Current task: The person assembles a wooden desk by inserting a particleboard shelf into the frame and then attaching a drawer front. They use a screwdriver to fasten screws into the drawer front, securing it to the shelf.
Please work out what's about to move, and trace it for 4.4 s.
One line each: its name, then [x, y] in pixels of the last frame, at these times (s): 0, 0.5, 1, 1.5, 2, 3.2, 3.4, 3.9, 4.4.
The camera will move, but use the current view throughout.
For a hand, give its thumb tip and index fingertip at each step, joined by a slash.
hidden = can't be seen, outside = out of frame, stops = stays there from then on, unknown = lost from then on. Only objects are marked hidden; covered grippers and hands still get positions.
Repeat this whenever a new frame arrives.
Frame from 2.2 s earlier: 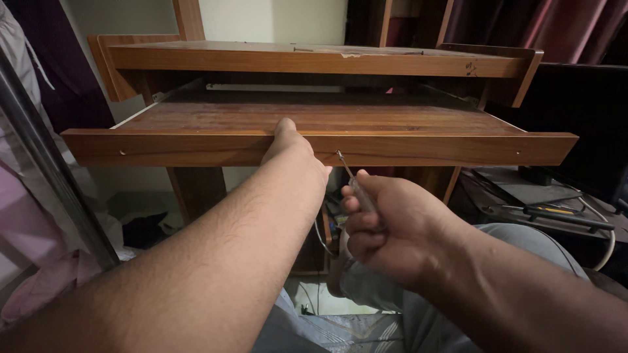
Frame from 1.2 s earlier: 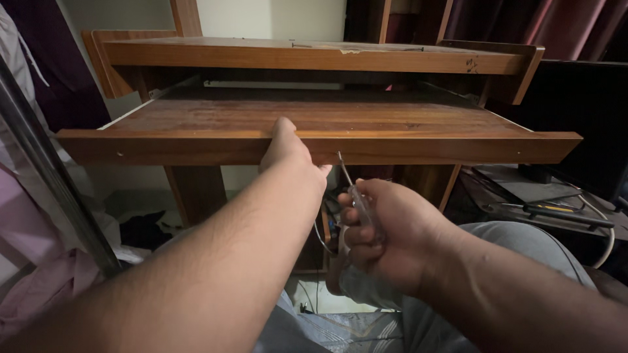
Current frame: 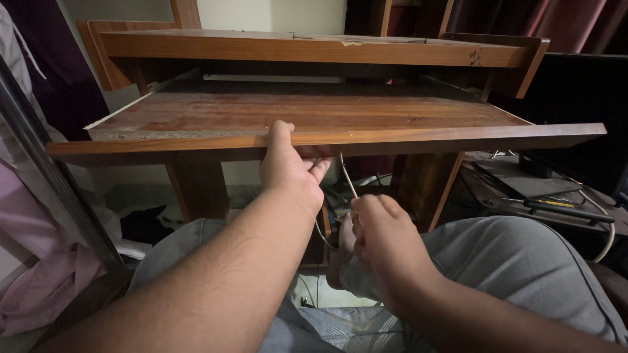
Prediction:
left hand: [289, 123]/[293, 134] [289, 120]/[294, 130] [291, 121]/[297, 128] [291, 122]/[296, 133] [292, 120]/[297, 131] [281, 110]/[286, 145] [281, 113]/[288, 145] [281, 116]/[288, 148] [287, 133]/[289, 142]
right hand: [354, 202]/[354, 214] [357, 201]/[344, 219] [356, 201]/[348, 227] [351, 193]/[356, 216] [359, 194]/[344, 215] [360, 182]/[345, 209] [364, 181]/[347, 205] [363, 186]/[344, 209] [351, 207]/[348, 226]

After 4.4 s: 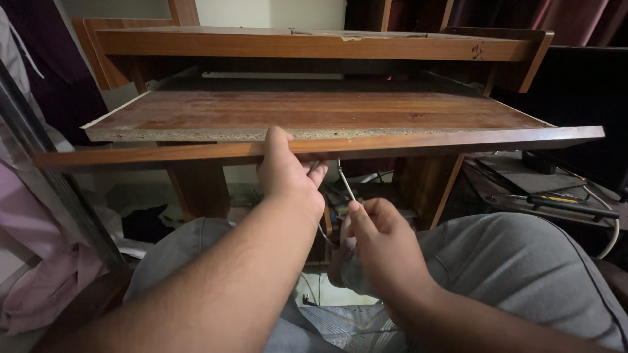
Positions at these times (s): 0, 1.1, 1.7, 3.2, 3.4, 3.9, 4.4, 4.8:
clear-handled screwdriver: [351, 197] [351, 193] [351, 191] [351, 184] [351, 183] [358, 190] [357, 182] [355, 174]
small metal screw: [339, 164] [339, 159] [339, 157] [339, 153] [339, 153] [340, 151] stops
left hand: [287, 132]/[288, 141] [290, 128]/[291, 133] [288, 124]/[288, 138] [282, 118]/[286, 147] [282, 118]/[281, 146] [287, 112]/[282, 146] [294, 114]/[285, 141] [295, 112]/[293, 135]
right hand: [351, 206]/[348, 226] [352, 198]/[349, 219] [352, 196]/[348, 216] [353, 189]/[352, 212] [354, 191]/[351, 210] [356, 179]/[354, 189] [361, 174]/[358, 186] [362, 168]/[359, 176]

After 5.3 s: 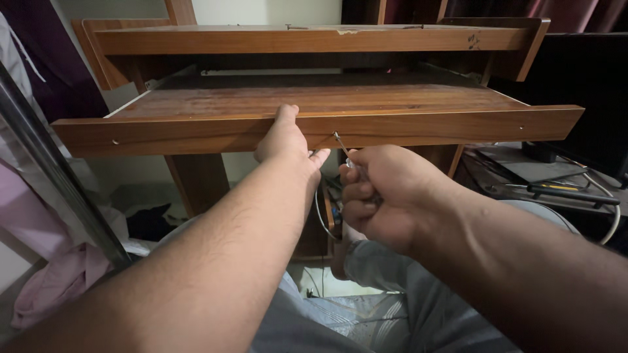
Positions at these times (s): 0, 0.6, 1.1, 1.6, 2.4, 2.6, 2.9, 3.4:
clear-handled screwdriver: [349, 162] [349, 161] [347, 160] [349, 166] [353, 168] [351, 169] [352, 173] [352, 175]
right hand: [355, 157]/[357, 165] [349, 154]/[355, 164] [348, 153]/[344, 162] [353, 152]/[347, 170] [350, 156]/[351, 171] [349, 158]/[344, 170] [352, 163]/[344, 175] [348, 164]/[344, 176]

